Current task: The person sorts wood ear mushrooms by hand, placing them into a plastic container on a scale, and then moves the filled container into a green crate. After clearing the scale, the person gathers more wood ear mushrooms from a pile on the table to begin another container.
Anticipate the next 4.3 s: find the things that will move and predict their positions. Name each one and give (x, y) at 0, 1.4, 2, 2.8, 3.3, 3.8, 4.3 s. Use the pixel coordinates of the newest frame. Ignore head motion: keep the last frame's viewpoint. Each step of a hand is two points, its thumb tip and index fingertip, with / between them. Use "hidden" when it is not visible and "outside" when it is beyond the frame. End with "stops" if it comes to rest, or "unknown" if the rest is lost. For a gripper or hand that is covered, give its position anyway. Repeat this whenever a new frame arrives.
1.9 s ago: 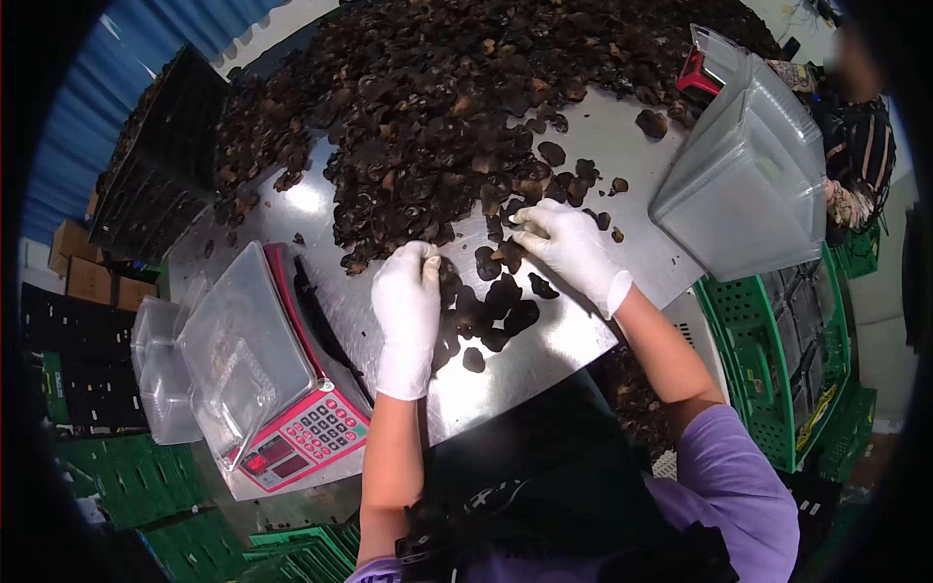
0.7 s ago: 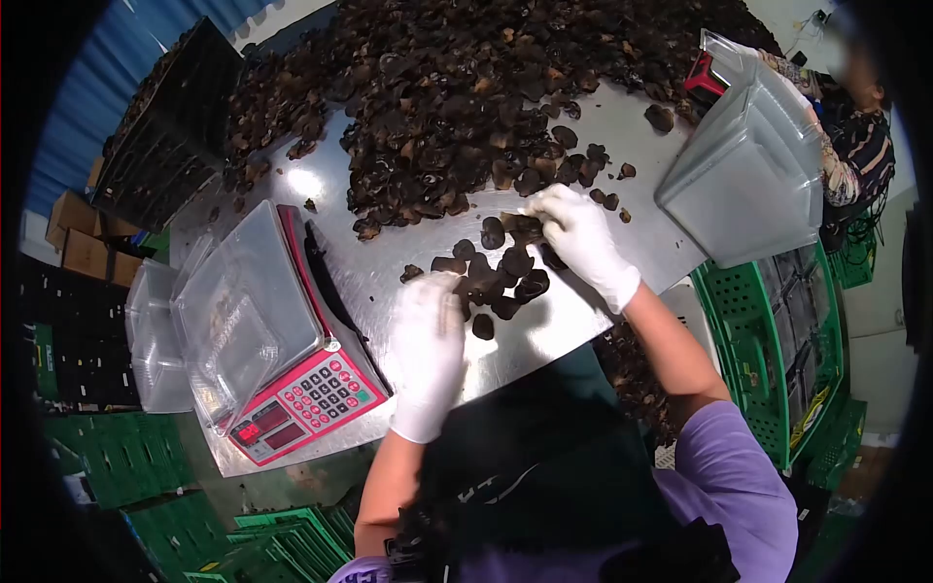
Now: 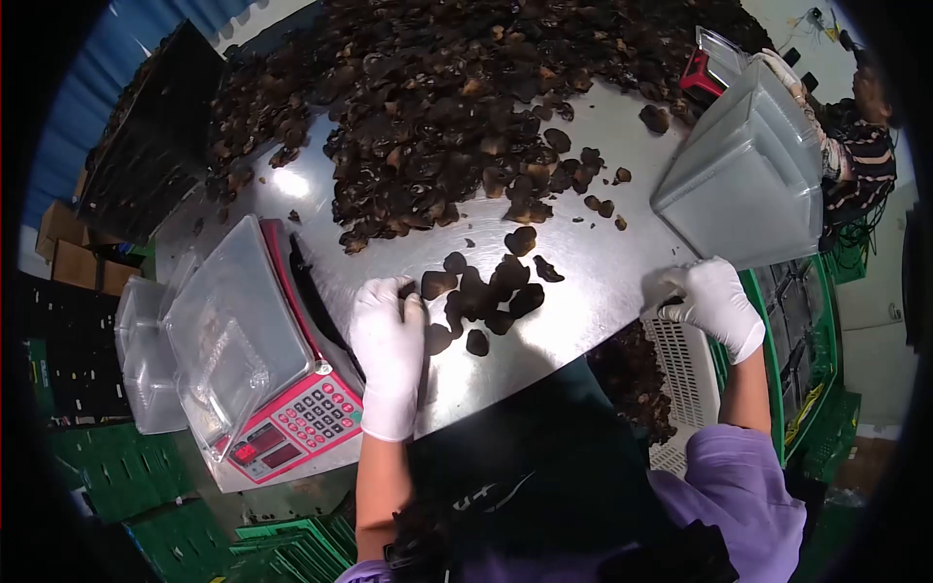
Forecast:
handful of dark wood ear mushrooms: (485, 296) (500, 283) (484, 284) (204, 405) (220, 387) stops
small round wood ear mushroom: hidden hidden hidden (458, 286) (458, 286) (478, 305) hidden
left hand: (411, 301)/(407, 290) (500, 340)/(453, 243) (471, 300)/(459, 273) (227, 421)/(171, 371) (342, 374)/(326, 345) (484, 317)/(479, 305) (479, 353)/(473, 345)
right hand: (658, 305)/(657, 281) (532, 316)/(510, 239) (487, 305)/(469, 266) (224, 379)/(208, 351) (468, 243)/(469, 219) (595, 320)/(588, 306) (376, 322)/(351, 323)

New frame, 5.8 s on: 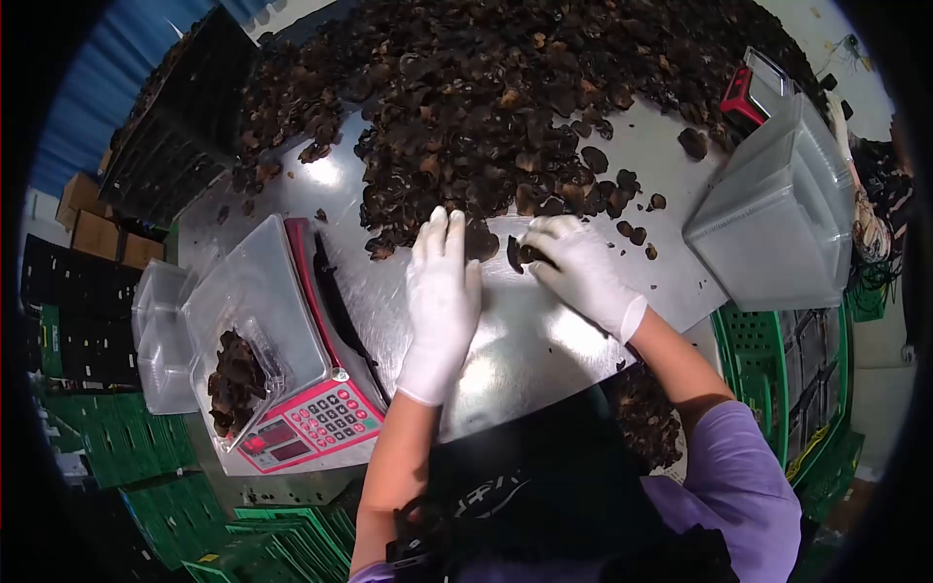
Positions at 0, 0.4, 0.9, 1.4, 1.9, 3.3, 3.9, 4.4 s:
left hand: (472, 268)/(458, 224) (496, 331)/(486, 299) (457, 277)/(441, 245) (476, 265)/(473, 249) (462, 262)/(454, 265) (483, 214)/(470, 212) (462, 377)/(404, 289) (490, 330)/(468, 229)
right hand: (538, 266)/(528, 251) (486, 209)/(487, 197) (655, 350)/(649, 333) (537, 269)/(533, 253) (506, 204)/(502, 194) (554, 235)/(552, 210) (574, 331)/(558, 238) (532, 321)/(511, 226)

